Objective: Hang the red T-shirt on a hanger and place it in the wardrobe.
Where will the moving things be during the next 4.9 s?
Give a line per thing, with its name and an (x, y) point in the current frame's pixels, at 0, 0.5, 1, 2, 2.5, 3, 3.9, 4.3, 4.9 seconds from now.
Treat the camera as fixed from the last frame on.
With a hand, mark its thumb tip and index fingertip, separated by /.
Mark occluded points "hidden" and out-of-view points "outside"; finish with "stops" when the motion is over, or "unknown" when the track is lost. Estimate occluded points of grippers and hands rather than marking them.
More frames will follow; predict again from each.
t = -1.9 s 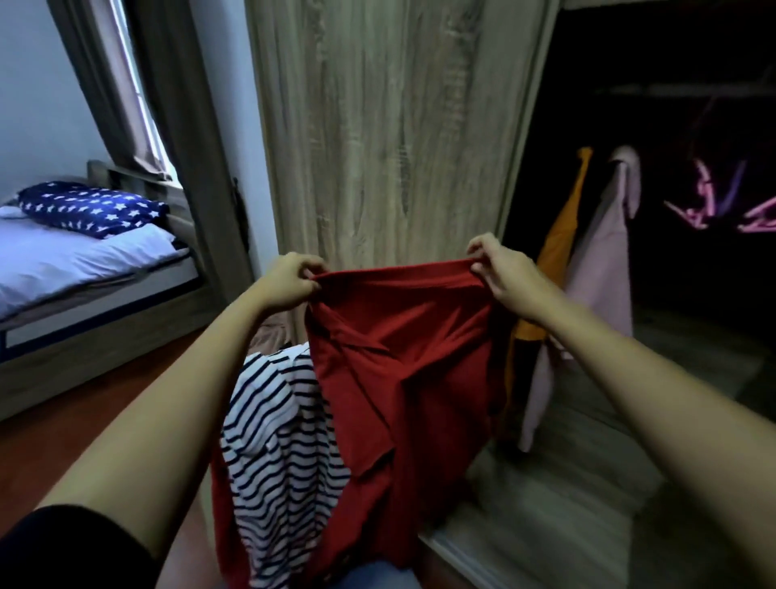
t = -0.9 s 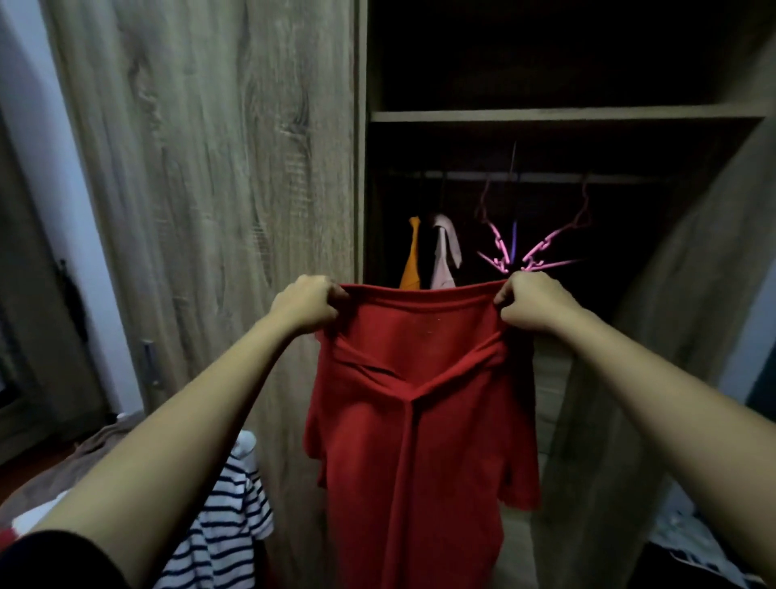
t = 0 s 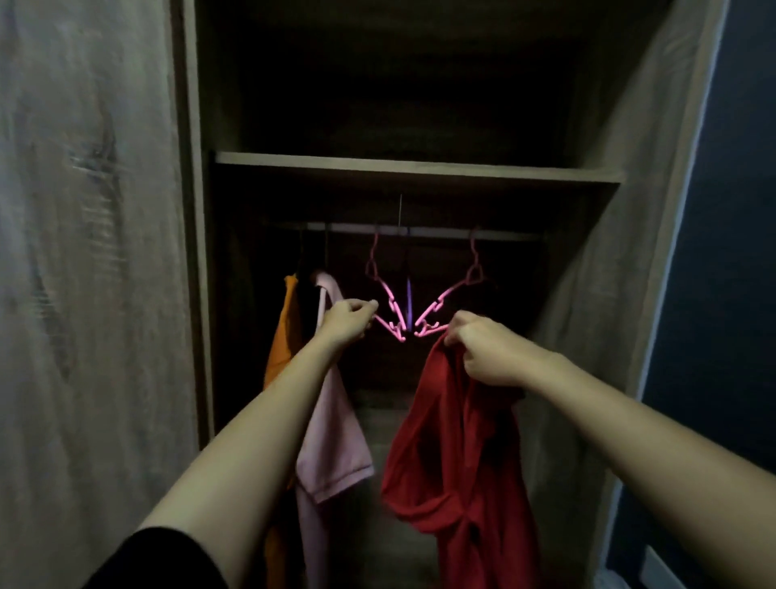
red shirt with yellow trim: (467, 468) (486, 438) (442, 486) (433, 547) (449, 538) (355, 562) (361, 535) (368, 534) (369, 505)
pink plastic hanger: (389, 304) (388, 296) (326, 333) (352, 403) (414, 364) (378, 380) (349, 348) (365, 348) (405, 316)
left hand: (377, 302)/(377, 318) (396, 291)/(392, 289) (307, 348)/(304, 343) (290, 410)/(285, 382) (287, 510)/(314, 463) (314, 424)/(310, 382) (257, 364)/(258, 367) (256, 352)/(268, 363) (237, 408)/(233, 402)
right hand: (471, 351)/(445, 345) (512, 355)/(484, 344) (476, 382)/(455, 354) (393, 372)/(415, 346) (453, 347)/(465, 333) (412, 375)/(432, 368) (499, 363)/(499, 341) (473, 347)/(476, 344) (508, 332)/(516, 330)

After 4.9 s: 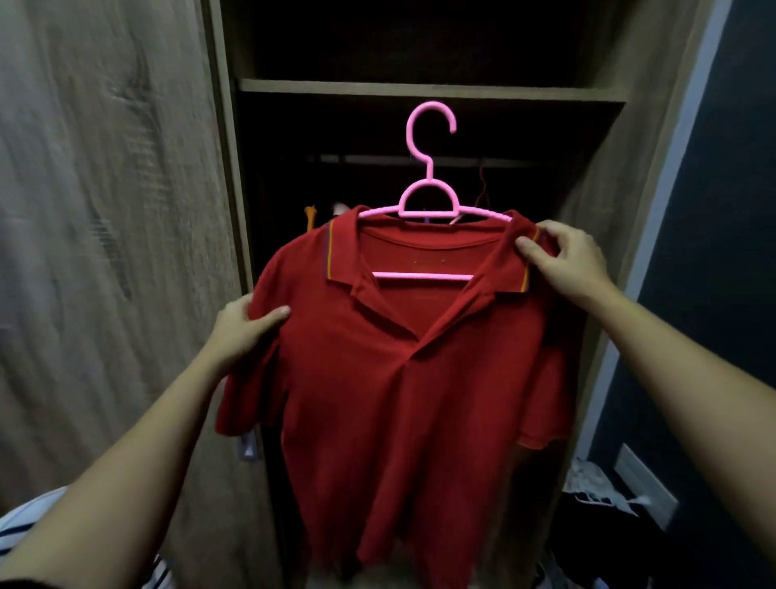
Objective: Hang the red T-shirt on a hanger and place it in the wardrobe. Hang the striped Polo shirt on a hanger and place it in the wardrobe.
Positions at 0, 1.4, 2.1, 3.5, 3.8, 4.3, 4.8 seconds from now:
red shirt with yellow trim: (400, 383) (338, 402) (405, 336) (397, 302) (375, 284) stops
pink plastic hanger: (428, 228) (391, 273) (400, 241) (380, 188) stops
white striped polo shirt: (34, 520) (34, 520) (34, 520) (34, 520) (34, 520) outside outside
left hand: (283, 315)/(278, 312) (339, 295)/(313, 310) (357, 254)/(335, 243) (350, 245)/(333, 220) (217, 325)/(206, 307) outside outside
right hand: (517, 239)/(523, 240) (388, 250)/(385, 262) (396, 257)/(402, 246) (367, 197)/(372, 184) (272, 290)/(257, 271) (8, 522)/(23, 504) (9, 508)/(41, 501)

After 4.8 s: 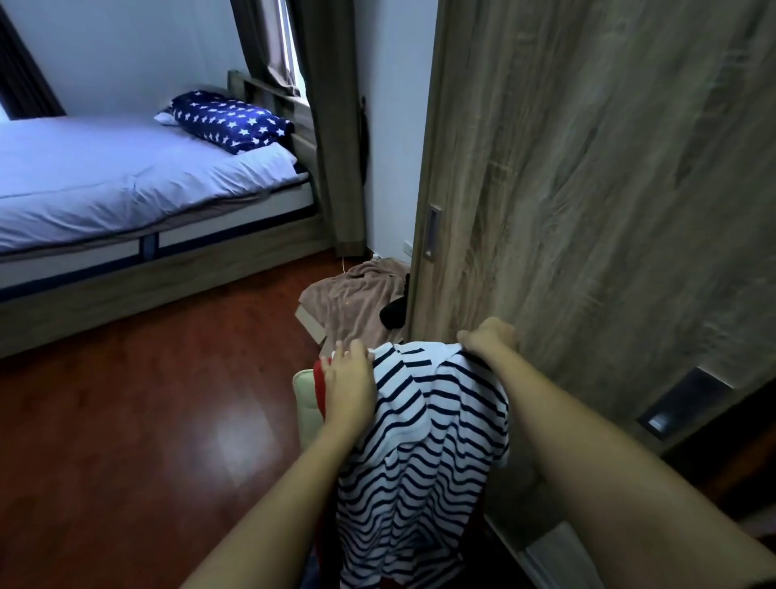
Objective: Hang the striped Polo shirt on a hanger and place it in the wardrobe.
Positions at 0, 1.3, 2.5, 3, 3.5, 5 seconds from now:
white striped polo shirt: (418, 455) (642, 494) outside outside outside outside
left hand: (363, 350)/(366, 361) outside outside outside outside unknown
right hand: (466, 333)/(479, 339) outside unknown

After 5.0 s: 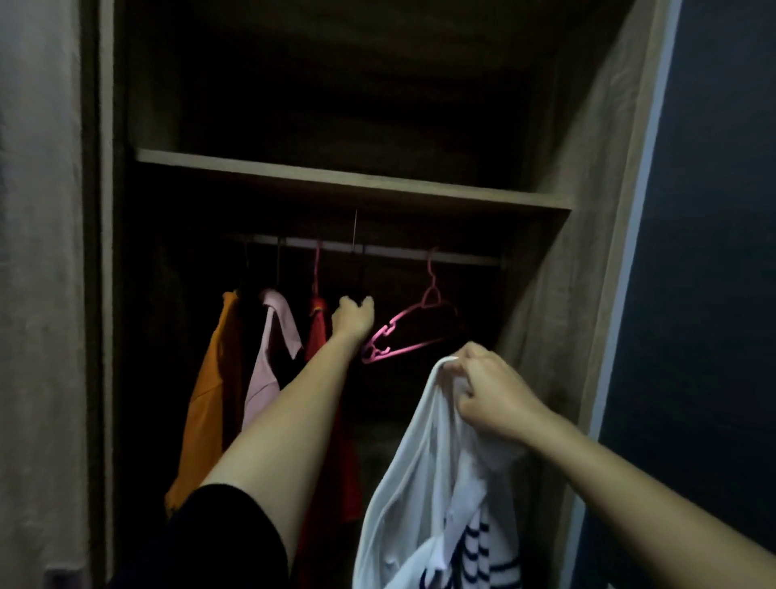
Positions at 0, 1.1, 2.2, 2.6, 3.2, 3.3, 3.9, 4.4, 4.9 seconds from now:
white striped polo shirt: (443, 510) outside outside outside outside outside outside outside outside
purple plastic hanger: (361, 325) (211, 399) (153, 420) (269, 458) (309, 453) (327, 443) (257, 402) (337, 424) (393, 375)
left hand: (367, 303)/(352, 308) (84, 453)/(81, 487) outside outside outside/(192, 535) outside/(192, 547) (51, 422)/(61, 420) (176, 431)/(161, 431) outside/(156, 532)
right hand: (463, 389)/(439, 377) (434, 425)/(416, 390) (177, 388)/(290, 389) (314, 448)/(397, 455) (347, 442)/(410, 488) (363, 432)/(428, 488) (472, 426)/(471, 404) (325, 394)/(369, 355) (381, 303)/(409, 328)

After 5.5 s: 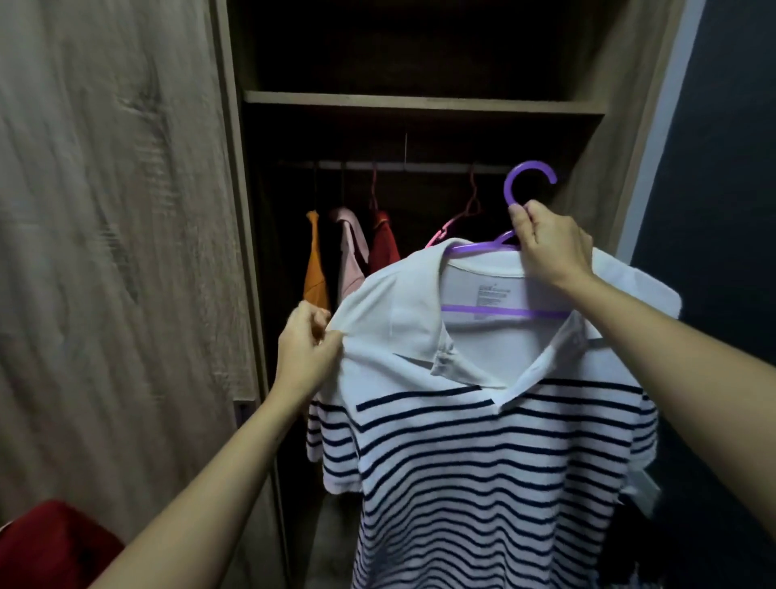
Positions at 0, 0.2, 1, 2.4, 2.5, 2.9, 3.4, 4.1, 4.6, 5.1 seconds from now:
white striped polo shirt: (485, 419) (476, 423) (451, 443) (406, 424) (403, 427) (392, 423) (391, 399) (395, 347) (389, 358) (443, 323)
purple plastic hanger: (503, 261) (495, 271) (457, 297) (407, 273) (409, 278) (404, 279) (398, 264) (424, 231) (419, 247) (451, 202)
pink plastic hanger: (456, 222) (456, 222) (456, 222) (456, 222) (456, 222) (456, 222) (456, 222) (455, 216) (459, 221) (491, 213)
left hand: (336, 327)/(327, 332) (348, 321)/(342, 309) (359, 299)/(358, 307) (342, 266)/(343, 268) (344, 269)/(346, 269) (345, 297)/(344, 298) (379, 308)/(376, 310) (418, 264)/(400, 280) (413, 275)/(397, 289) (455, 219)/(453, 233)
right hand: (515, 205)/(528, 229) (501, 215)/(516, 237) (460, 242)/(483, 268) (502, 270)/(498, 284) (492, 283)/(493, 288) (475, 281)/(482, 289) (456, 262)/(456, 243) (428, 244)/(430, 214) (423, 227)/(427, 232) (492, 240)/(498, 219)

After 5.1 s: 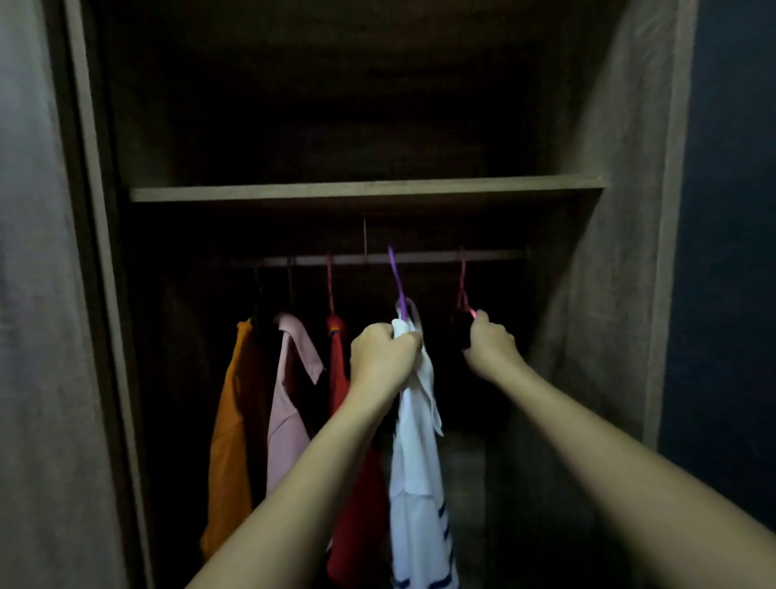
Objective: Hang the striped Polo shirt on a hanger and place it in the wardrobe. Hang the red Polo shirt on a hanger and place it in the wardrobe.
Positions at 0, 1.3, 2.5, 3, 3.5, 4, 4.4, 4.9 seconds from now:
white striped polo shirt: (418, 468) (428, 431) stops
purple plastic hanger: (403, 310) (382, 304) stops
pink plastic hanger: (468, 313) (473, 345) stops
left hand: (413, 330)/(412, 350) (293, 355)/(274, 327) outside outside outside (8, 459)/(39, 446) (115, 430)/(144, 410) (278, 431)/(289, 442)
right hand: (475, 347)/(481, 317) (357, 408)/(349, 367) outside outside outside (210, 457)/(237, 433) (381, 452)/(341, 457) (509, 425)/(471, 417)

